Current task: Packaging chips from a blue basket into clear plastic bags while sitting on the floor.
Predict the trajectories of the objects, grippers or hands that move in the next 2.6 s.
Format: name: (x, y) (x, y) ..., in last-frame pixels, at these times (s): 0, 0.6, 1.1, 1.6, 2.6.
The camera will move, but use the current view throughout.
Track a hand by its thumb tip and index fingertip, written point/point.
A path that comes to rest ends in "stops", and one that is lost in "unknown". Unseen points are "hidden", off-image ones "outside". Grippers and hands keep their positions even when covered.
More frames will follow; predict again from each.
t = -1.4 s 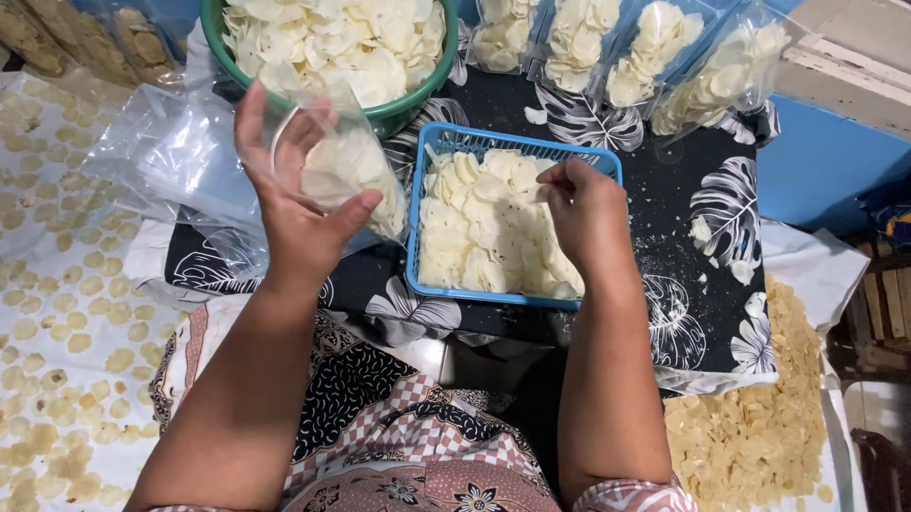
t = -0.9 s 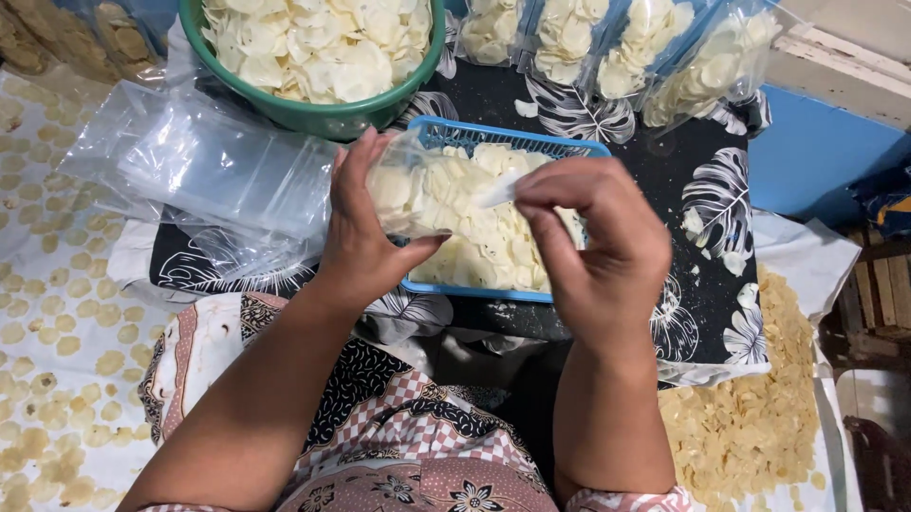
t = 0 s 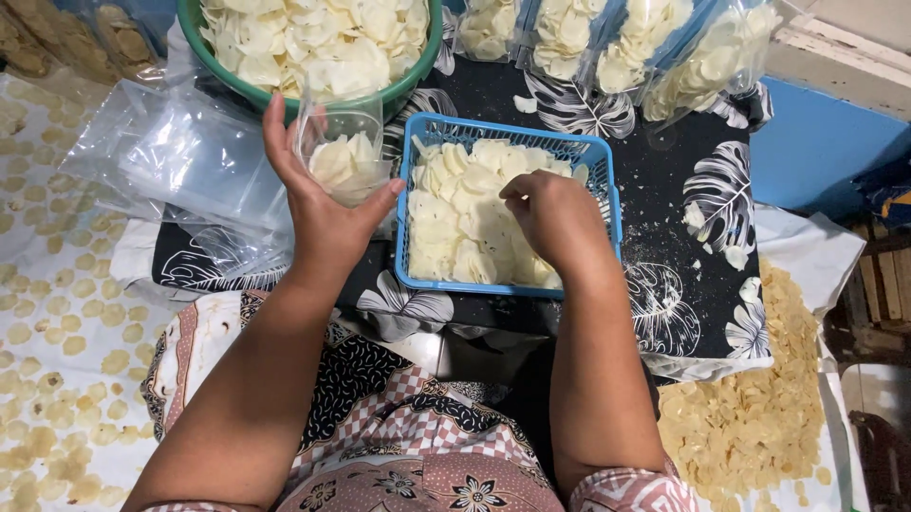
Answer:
clear plastic bag partly filled with chips: (344, 156) (386, 176) (411, 190) (381, 170) (413, 190)
left hand: (394, 187)/(272, 106) (427, 216)/(342, 117) (439, 237)/(391, 142) (421, 212)/(336, 113) (439, 244)/(392, 139)
right hand: (515, 208)/(511, 199) (518, 170)/(518, 166) (434, 206)/(430, 199) (521, 192)/(509, 178) (467, 211)/(459, 203)

